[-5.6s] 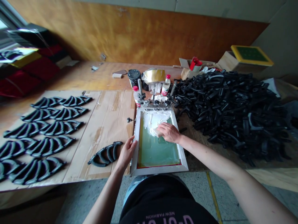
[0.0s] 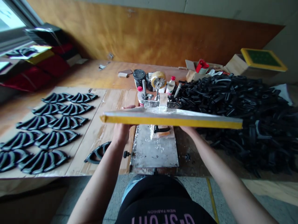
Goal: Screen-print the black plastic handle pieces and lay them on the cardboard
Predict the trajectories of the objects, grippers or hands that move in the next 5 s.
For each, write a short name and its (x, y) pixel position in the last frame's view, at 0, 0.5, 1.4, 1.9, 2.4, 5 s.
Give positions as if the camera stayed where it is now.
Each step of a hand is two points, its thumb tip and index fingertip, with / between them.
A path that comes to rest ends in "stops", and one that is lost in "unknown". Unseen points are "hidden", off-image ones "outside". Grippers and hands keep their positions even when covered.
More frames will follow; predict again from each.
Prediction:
screen-printing frame with green mesh and yellow edge: (163, 116) (165, 110) stops
black plastic handle: (112, 149) (112, 149) (108, 145) (105, 139) (106, 138) (112, 92)
black plastic handle: (104, 151) (104, 151) (104, 151) (102, 140) (103, 138) (108, 92)
black plastic handle: (98, 155) (98, 155) (98, 155) (95, 139) (96, 137) (104, 92)
black plastic handle: (92, 160) (92, 160) (92, 160) (88, 141) (89, 138) (100, 92)
black plastic handle: (161, 129) (160, 129) (83, 165) (81, 143) (81, 140) (95, 93)
left hand: (126, 109)/(134, 109) (154, 139)/(157, 142) (86, 163)/(90, 170) (92, 146)/(91, 145) (106, 142)/(101, 139) unknown
right hand: (177, 117)/(176, 118) (165, 130)/(162, 129) (108, 155)/(110, 153) (106, 148)/(105, 145) (120, 125)/(119, 121) (192, 136)/(187, 131)

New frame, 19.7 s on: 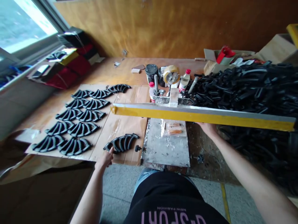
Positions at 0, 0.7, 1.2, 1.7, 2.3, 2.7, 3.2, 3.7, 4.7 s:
screen-printing frame with green mesh and yellow edge: (179, 114) (178, 113) (171, 138) (170, 138) (176, 136) (179, 107) stops
small ink squeegee: (174, 95) (174, 95) (173, 107) (173, 124) (175, 97) stops
black plastic handle: (127, 142) (127, 142) (127, 142) (127, 142) (127, 142) (127, 142) (127, 142) (120, 143) (123, 138)
black plastic handle: (121, 143) (121, 143) (121, 143) (121, 143) (121, 143) (121, 143) (121, 143) (121, 143) (122, 136)
black plastic handle: (115, 145) (115, 145) (115, 145) (115, 145) (115, 145) (115, 145) (115, 145) (115, 145) (117, 134)
black plastic handle: (124, 145) (109, 149) (109, 149) (109, 149) (109, 149) (109, 149) (109, 149) (109, 149) (109, 135)
black plastic handle: hidden (169, 127) hidden hidden hidden (171, 127) (121, 155) (102, 155) (103, 137)
right hand: (194, 119)/(194, 115) (166, 133)/(165, 126) (177, 112)/(177, 104) (175, 128)/(173, 129) (189, 101)/(189, 93) (177, 129)/(176, 125) (129, 154)/(128, 147) (120, 146)/(126, 144) (123, 150)/(124, 148)

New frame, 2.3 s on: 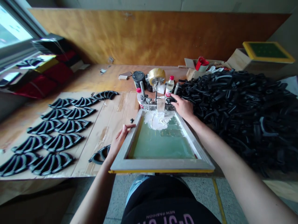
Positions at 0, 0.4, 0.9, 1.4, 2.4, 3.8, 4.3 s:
screen-printing frame with green mesh and yellow edge: (161, 137) (161, 109) stops
black plastic handle: (116, 149) (116, 149) (116, 149) (108, 152) (112, 146) hidden hidden
black plastic handle: (106, 152) (106, 152) (106, 152) (106, 152) (110, 144) hidden hidden
black plastic handle: (101, 156) (101, 156) (101, 156) (101, 156) (103, 143) hidden hidden
black plastic handle: (95, 160) (95, 160) (95, 160) (95, 160) (95, 145) hidden hidden
black plastic handle: hidden (159, 130) (108, 164) (86, 168) (88, 148) hidden hidden
left hand: (128, 126)/(135, 126) (128, 117)/(134, 116) (102, 162)/(109, 167) (91, 167)/(94, 174) (109, 151)/(104, 147) unknown
right hand: (173, 104)/(173, 97) (165, 131)/(164, 127) (117, 162)/(116, 155) (108, 156)/(114, 152) (111, 159)/(113, 157) (136, 145)/(136, 145) (209, 130)/(205, 128)

